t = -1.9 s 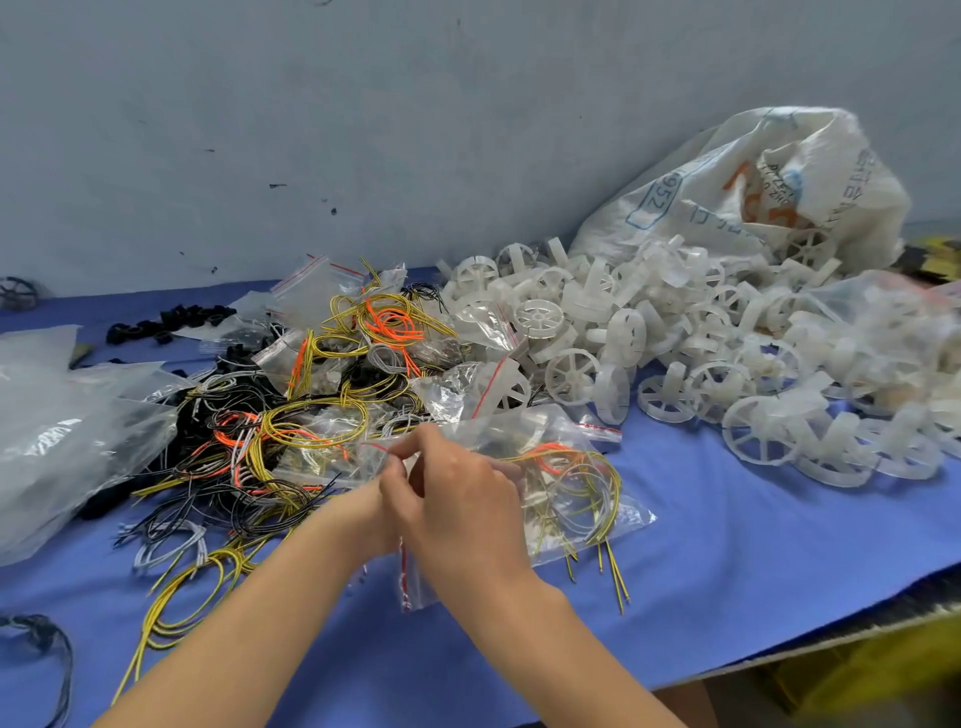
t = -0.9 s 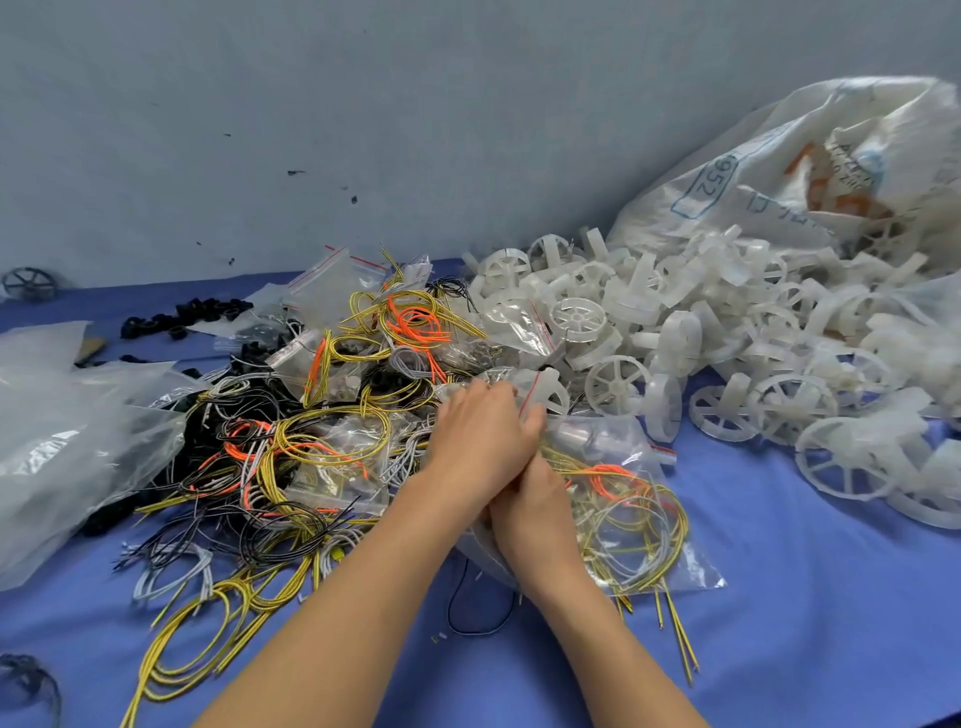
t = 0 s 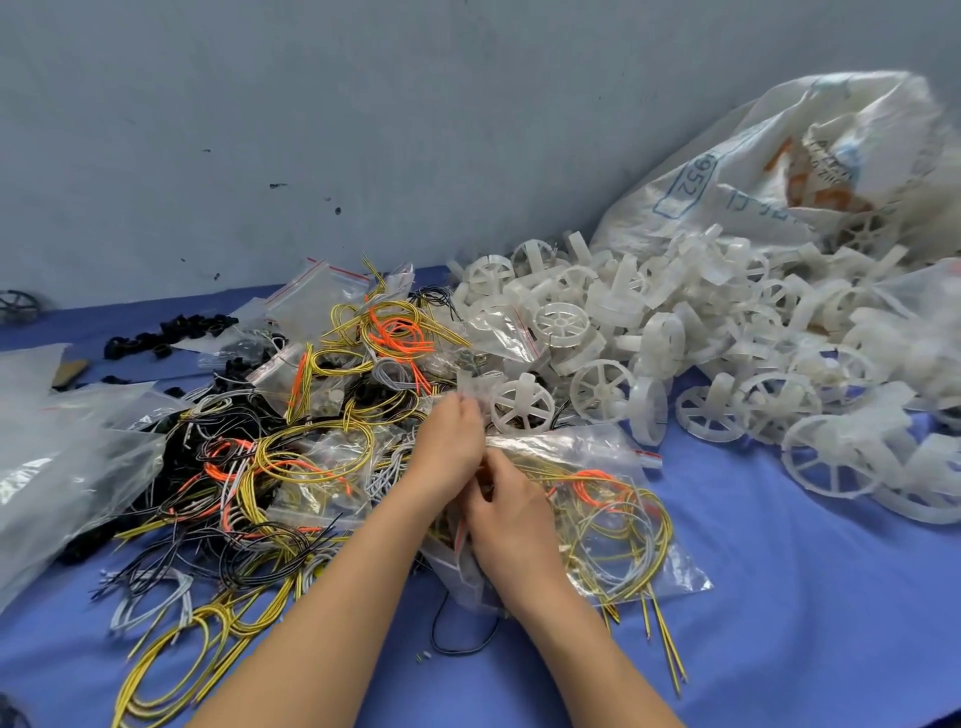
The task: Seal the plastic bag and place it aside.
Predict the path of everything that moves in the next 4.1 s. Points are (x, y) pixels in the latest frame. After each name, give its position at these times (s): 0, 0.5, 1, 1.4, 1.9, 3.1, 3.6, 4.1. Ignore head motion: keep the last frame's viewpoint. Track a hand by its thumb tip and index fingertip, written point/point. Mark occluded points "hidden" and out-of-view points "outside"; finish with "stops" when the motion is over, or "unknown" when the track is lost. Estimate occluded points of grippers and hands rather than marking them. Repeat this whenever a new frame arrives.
large clear zip bag with red seal: (571, 518) (553, 519) (544, 525) (541, 523) (537, 520) (581, 539) (553, 542) (542, 510)
small clear packet of metal parts: (458, 398) (399, 452) (404, 469) (370, 466) (326, 471) hidden hidden hidden
left hand: (465, 393)/(480, 406) (357, 387)/(409, 403) (396, 446)/(424, 437) (386, 457)/(411, 444) (330, 457)/(354, 448) unknown
right hand: (466, 473)/(458, 471) (467, 446)/(444, 455) (444, 464)/(437, 445) (454, 451)/(440, 429) (417, 496)/(424, 540) (454, 482)/(432, 464) (499, 445)/(469, 437) (595, 449)/(565, 450)

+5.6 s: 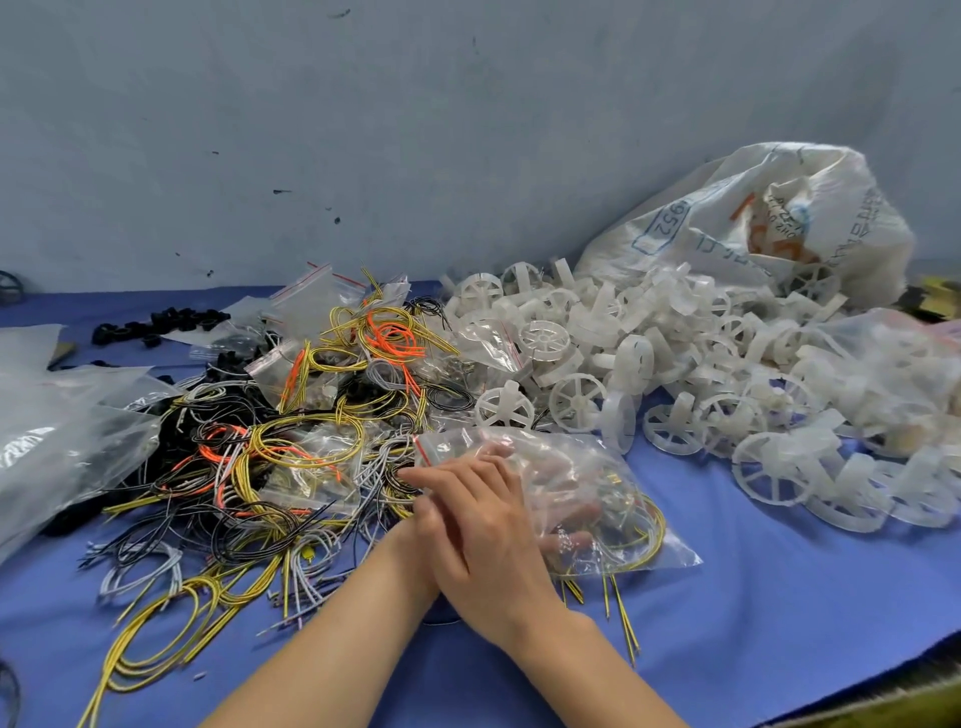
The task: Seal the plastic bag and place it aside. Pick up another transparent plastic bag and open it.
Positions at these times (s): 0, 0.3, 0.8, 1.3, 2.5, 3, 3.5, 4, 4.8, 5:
large clear zip bag with red seal: (548, 507) (548, 511) (534, 521) (534, 521) (551, 513) (552, 508) (553, 508) (550, 513) (537, 508) (539, 505)
white plastic wheel: (505, 408) (505, 408) (497, 409) (413, 409) (433, 489) (429, 491) (425, 493) (421, 495) (548, 466) (552, 468)
left hand: (421, 442)/(411, 419) (510, 443)/(543, 505) (390, 448)/(408, 455) (407, 396)/(429, 400) (403, 488)/(425, 488) (446, 454)/(464, 474) (475, 478)/(479, 481) (402, 488)/(431, 490) (472, 462)/(473, 503) unknown
right hand: (427, 492)/(405, 468) (514, 409)/(510, 381) (502, 391)/(511, 387) (399, 415)/(395, 393) (450, 438)/(450, 448) (430, 432)/(444, 438) (418, 439)/(430, 433) (407, 443)/(422, 445) (405, 443)/(416, 442) (406, 442)/(414, 441)

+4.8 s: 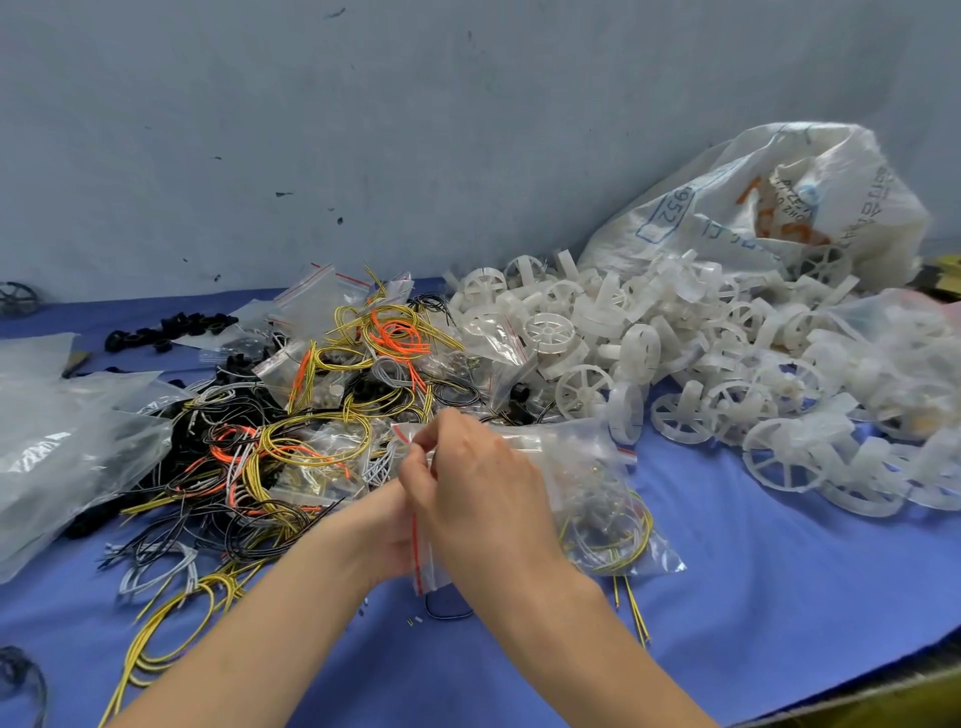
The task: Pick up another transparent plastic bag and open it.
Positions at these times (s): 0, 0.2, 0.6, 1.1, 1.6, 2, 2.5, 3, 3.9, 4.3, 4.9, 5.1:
large clear zip bag with red seal: (541, 500) (542, 497) (563, 488) (536, 504) (538, 504) (539, 510) (539, 510) (546, 513) (568, 523) (569, 526) (553, 512) (550, 513)
white plastic wheel: (553, 458) (557, 461) (565, 466) (573, 471) (571, 477) (571, 477) hidden hidden hidden hidden hidden hidden
white plastic wheel: (625, 413) (625, 413) (625, 413) (622, 404) (620, 396) (562, 343) (365, 446) (400, 511) hidden hidden hidden hidden
right hand: (409, 439)/(420, 438) (411, 438)/(419, 437) (409, 443)/(412, 447) (591, 372)/(598, 360) (608, 390)/(631, 393) (551, 338)/(569, 330) (370, 420)/(400, 403) (448, 533)/(440, 490) (431, 498)/(417, 481) (425, 525)/(409, 507) (459, 481)/(471, 468) (457, 459)/(459, 453)

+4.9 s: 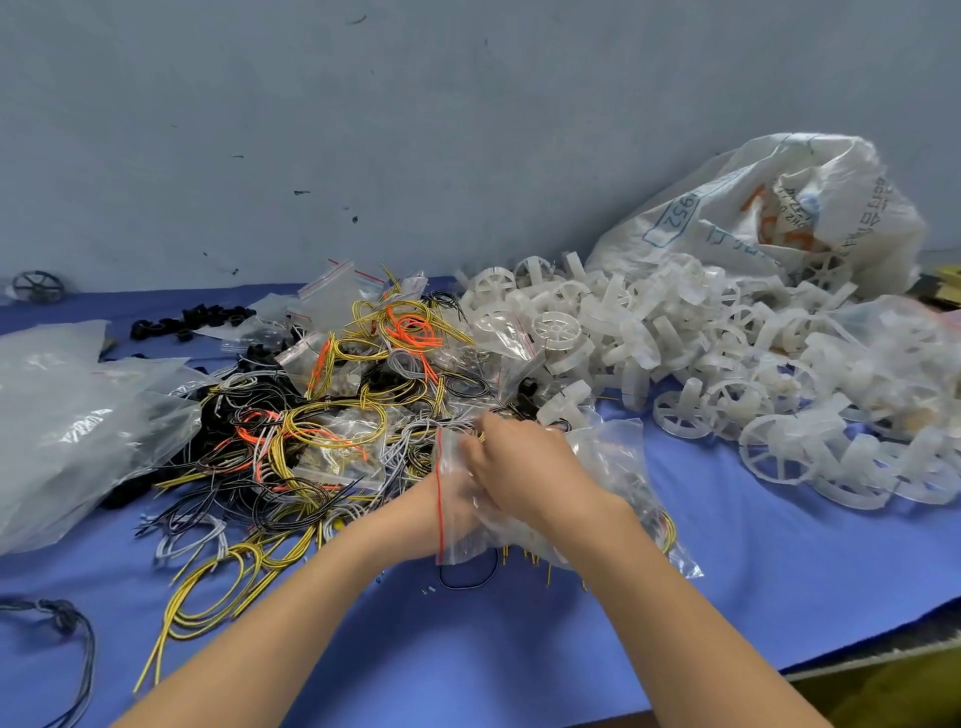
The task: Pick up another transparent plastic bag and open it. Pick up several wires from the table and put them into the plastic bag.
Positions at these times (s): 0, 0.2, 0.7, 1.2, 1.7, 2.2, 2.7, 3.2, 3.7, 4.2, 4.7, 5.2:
large clear zip bag with red seal: (559, 492) (555, 493) (539, 496) (500, 380) (566, 383) (508, 477) (501, 488) (502, 491) (503, 493) (503, 493) (507, 484) (493, 430)
left hand: (486, 504)/(513, 478) (472, 474)/(486, 490) (449, 499)/(457, 521) (406, 334)/(407, 357) (429, 298)/(457, 305) (392, 372)/(405, 375) (206, 414)/(221, 416) (160, 432)/(174, 422) (196, 453)/(204, 432) (225, 399)/(231, 389) (409, 470)/(422, 475) (419, 414)/(422, 421)
right hand: (471, 463)/(482, 452) (469, 444)/(470, 440) (451, 433)/(477, 457) (542, 257)/(525, 276) (579, 224)/(559, 246) (478, 387)/(482, 397) (420, 427)/(401, 420) (415, 417)/(408, 438) (417, 420)/(408, 437) (409, 409)/(409, 433) (417, 400)/(413, 423) (492, 297)/(480, 325)

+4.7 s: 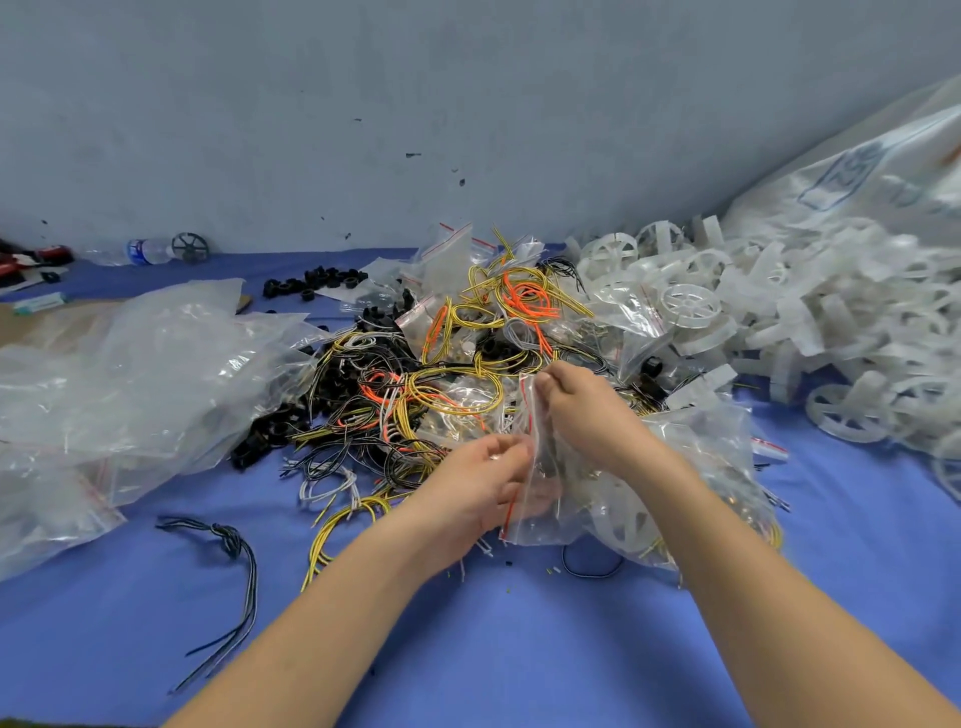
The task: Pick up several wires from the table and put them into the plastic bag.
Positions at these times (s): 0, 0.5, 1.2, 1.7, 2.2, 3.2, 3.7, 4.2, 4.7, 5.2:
large clear zip bag with red seal: (646, 473) (651, 416) (646, 421) (597, 432) (577, 424) (578, 425) (578, 426) (588, 430) (597, 435) (601, 429)
left hand: (536, 446)/(546, 452) (566, 390)/(569, 398) (595, 278)/(585, 279) (527, 294)/(519, 302) (579, 304)/(560, 340) (600, 321)/(588, 339) (600, 320)/(596, 337) (588, 328)/(579, 346) (572, 328)/(559, 346) (545, 315)/(540, 333)
right hand: (543, 373)/(538, 397) (652, 264)/(639, 296) (759, 250)/(734, 270) (670, 267)/(659, 277) (601, 308)/(585, 311) (604, 326)/(590, 329) (603, 323)/(590, 331) (593, 326)/(580, 332) (596, 329)/(585, 346) (639, 308)/(615, 317)

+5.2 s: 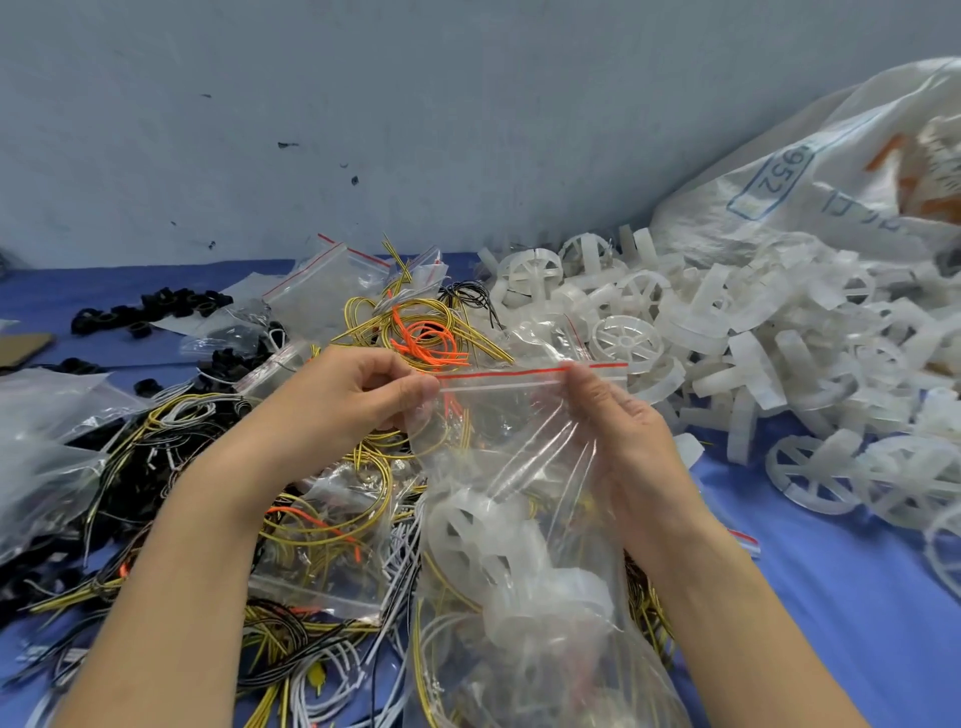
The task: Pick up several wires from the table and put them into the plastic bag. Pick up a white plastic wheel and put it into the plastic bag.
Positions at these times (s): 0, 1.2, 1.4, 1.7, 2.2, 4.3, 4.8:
large clear zip bag with red seal: (526, 552) (541, 557) (540, 559) (539, 555) (527, 532) hidden hidden
left hand: (437, 381)/(435, 402) (509, 321)/(500, 350) (516, 312)/(501, 351) (516, 311)/(500, 346) (460, 286)/(451, 326) unknown
right hand: (569, 367)/(537, 377) (510, 343)/(519, 366) (507, 343)/(538, 389) (521, 354)/(525, 393) (629, 378)/(624, 418) (849, 249)/(846, 259) (376, 224)/(388, 237)

